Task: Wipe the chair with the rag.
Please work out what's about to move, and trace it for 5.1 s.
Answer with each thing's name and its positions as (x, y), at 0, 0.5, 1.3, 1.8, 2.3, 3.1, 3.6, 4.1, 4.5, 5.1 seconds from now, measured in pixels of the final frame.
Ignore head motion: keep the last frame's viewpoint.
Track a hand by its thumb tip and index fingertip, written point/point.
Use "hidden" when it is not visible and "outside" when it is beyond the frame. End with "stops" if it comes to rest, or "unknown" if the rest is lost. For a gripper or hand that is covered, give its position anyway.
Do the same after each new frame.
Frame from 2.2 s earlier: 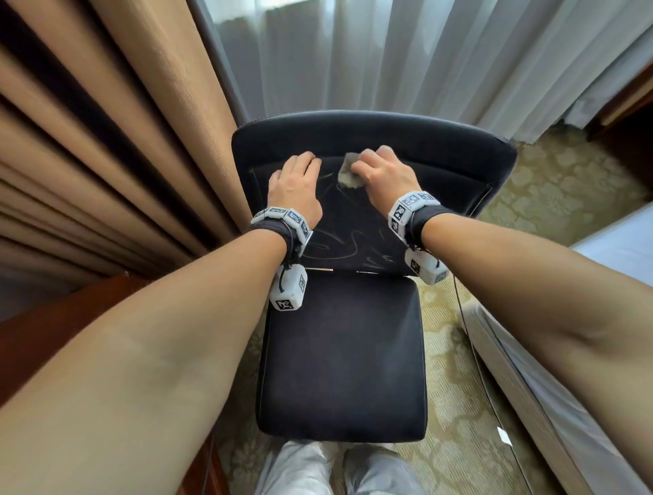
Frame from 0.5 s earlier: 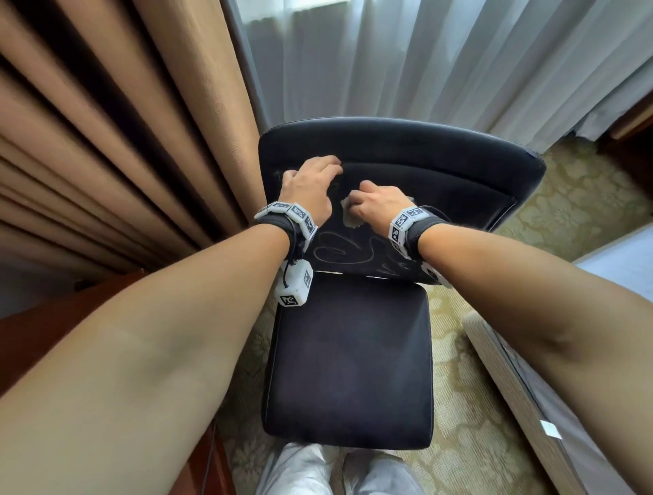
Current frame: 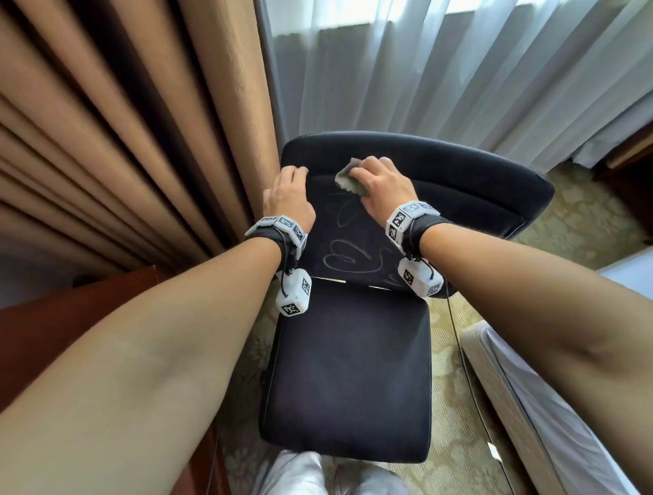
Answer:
small grey-green rag: (349, 179) (340, 227) (328, 224) (346, 229) (342, 224) (341, 251) (369, 262) (409, 246) (431, 234) (420, 251)
black swivel office chair: (357, 270) (353, 271) (352, 272) (358, 277) (359, 280) (364, 275) (375, 285) (383, 284) (394, 287) (419, 290)
left hand: (296, 203)/(305, 171) (282, 200)/(300, 171) (290, 207)/(305, 176) (304, 224)/(311, 181) (309, 247)/(305, 204) (317, 244)/(302, 228) (337, 261)/(297, 245) (348, 264)/(324, 229) (363, 260)/(379, 212) (372, 260)/(381, 213)
right hand: (366, 194)/(356, 176) (354, 233)/(352, 235) (354, 245)/(352, 243) (364, 235)/(357, 233) (365, 234)/(354, 224) (371, 265)/(366, 264) (403, 278)/(393, 271) (425, 263)/(416, 247) (445, 249)/(436, 231) (445, 260)/(430, 254)

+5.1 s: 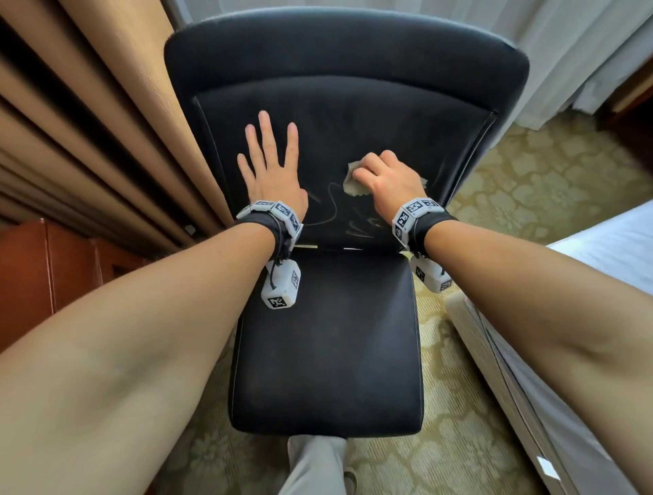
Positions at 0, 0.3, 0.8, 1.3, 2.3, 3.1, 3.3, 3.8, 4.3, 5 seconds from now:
small grey-green rag: (354, 180) (350, 154) (363, 205) (409, 185) (401, 208) (389, 214) (410, 210) (394, 209) (387, 239) (370, 221)
left hand: (294, 193)/(289, 125) (298, 192)/(301, 125) (300, 196)/(301, 125) (355, 198)/(387, 144) (356, 197)/(394, 142) (355, 197)/(385, 144) (358, 203)/(390, 157) (354, 210)/(387, 168) (350, 213)/(384, 172) (337, 219)/(366, 178)
right hand: (386, 189)/(365, 182) (376, 164)/(360, 149) (388, 217)/(382, 219) (430, 202)/(418, 185) (418, 219)/(413, 219) (410, 225)/(399, 219) (426, 219)/(416, 212) (410, 215)/(400, 209) (395, 244)/(398, 252) (383, 221)/(378, 219)

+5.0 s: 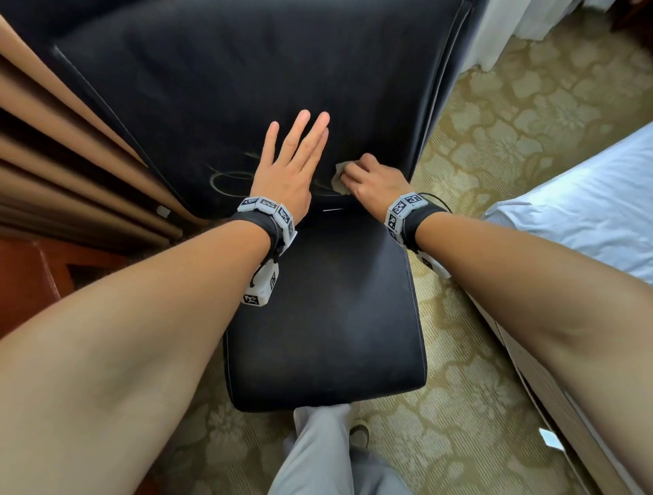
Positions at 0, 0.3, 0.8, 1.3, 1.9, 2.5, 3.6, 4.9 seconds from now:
small grey-green rag: (341, 179) (339, 195) (327, 172) (317, 189) (264, 112) (274, 175) (201, 149) (225, 193)
left hand: (297, 182)/(322, 126) (292, 182)/(321, 127) (285, 181)/(307, 125) (275, 192)/(295, 134) (211, 202)/(184, 130) (202, 205)/(172, 137) (191, 211)/(158, 145) (191, 214)/(160, 150)
right hand: (356, 177)/(350, 175) (344, 198)/(350, 203) (343, 171)/(334, 165) (345, 200)/(327, 192) (297, 134)/(269, 104) (308, 191)/(284, 179) (234, 150)/(209, 143) (251, 210)/(252, 207)

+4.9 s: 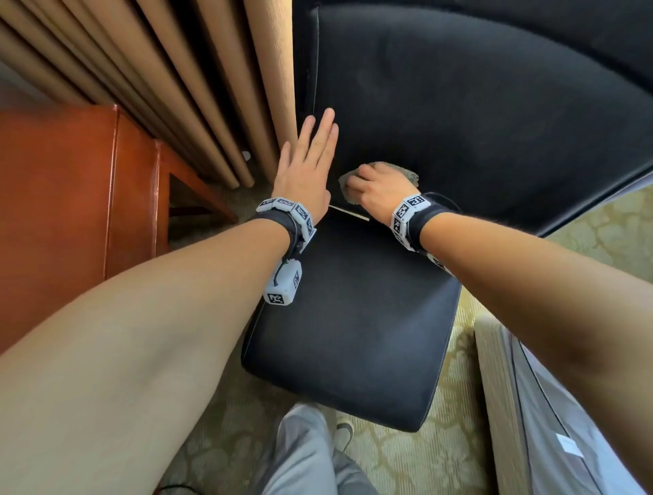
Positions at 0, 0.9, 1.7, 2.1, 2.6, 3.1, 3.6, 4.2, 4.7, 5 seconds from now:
small grey-green rag: (349, 185) (384, 213) (422, 229) (422, 195) (453, 250) (421, 220) (489, 252) (500, 318) (575, 352) outside
left hand: (317, 191)/(329, 127) (326, 202)/(335, 144) (364, 221)/(370, 168) (378, 217)/(409, 161) (387, 222)/(408, 163) (384, 228)/(413, 176) (393, 236)/(411, 180) (418, 267)/(433, 218) (529, 302)/(538, 250) outside
right hand: (364, 211)/(364, 208) (409, 236)/(412, 239) (446, 249)/(432, 242) (443, 215)/(431, 203) (464, 270)/(470, 278) (432, 237)/(434, 242) (478, 284)/(484, 290) (510, 331)/(503, 331) (626, 372)/(589, 361) outside

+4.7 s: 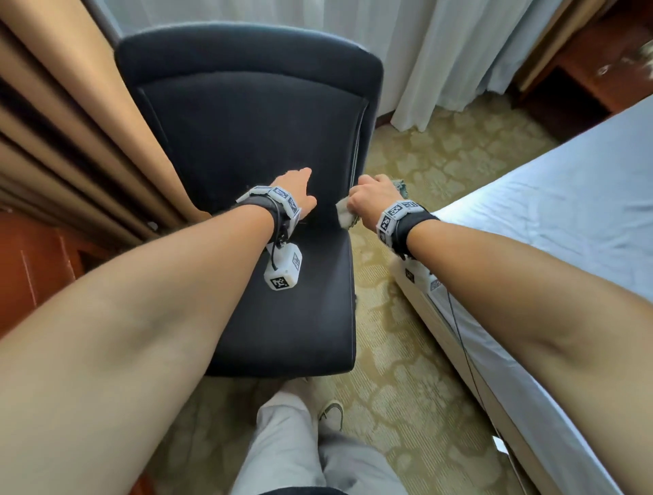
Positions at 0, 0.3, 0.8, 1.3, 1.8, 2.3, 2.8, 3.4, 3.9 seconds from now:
small grey-green rag: (346, 212) (353, 169) (368, 47) outside (361, 29) (414, 60) (468, 95) (444, 213) (453, 299)
black swivel office chair: (306, 227) (306, 227) (306, 227) (306, 227) (296, 228) (327, 238) (332, 270) (325, 267) (315, 287)
left hand: (308, 197)/(305, 171) (321, 156)/(319, 120) (331, 54)/(325, 23) (337, 27)/(329, 9) (353, 35)/(343, 43) (416, 84)/(411, 88) (455, 155)/(424, 139) (449, 242)/(428, 241) (439, 317)/(414, 305)
right hand: (369, 209)/(356, 214) (380, 161)/(361, 165) (395, 44)/(381, 45) outside (373, 39)/(371, 43) (425, 69)/(421, 70) (485, 102)/(473, 97) (460, 207)/(441, 214) (467, 298)/(449, 298)

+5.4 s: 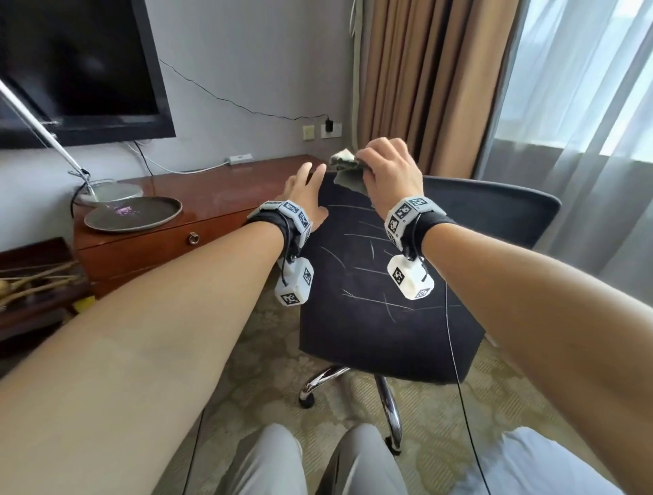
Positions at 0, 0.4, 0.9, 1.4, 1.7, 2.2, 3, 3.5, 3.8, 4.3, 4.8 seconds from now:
small grey-green rag: (348, 171) (343, 186) (328, 229) (315, 217) (307, 201) (338, 230) (367, 239) (385, 217) (407, 207) (387, 239) (426, 238)
black swivel office chair: (383, 286) (379, 280) (370, 278) (368, 276) (367, 276) (375, 273) (393, 274) (395, 274) (398, 276) stops
left hand: (317, 208)/(320, 167) (317, 217)/(319, 170) (298, 217)/(312, 170) (299, 216)/(300, 167) (298, 215)/(296, 168) (313, 234)/(309, 184) (334, 243)/(334, 191) (343, 241)/(342, 199) (364, 241)/(378, 201) (363, 245)/(376, 201) (373, 244)/(390, 210)
right hand: (370, 167)/(361, 162) (367, 204)/(355, 182) (343, 230)/(341, 231) (326, 219)/(326, 221) (319, 203)/(319, 204) (351, 231)/(349, 236) (387, 244)/(377, 241) (413, 225)/(395, 214) (441, 226)/(418, 202) (408, 242)/(398, 240) (453, 253)/(435, 236)

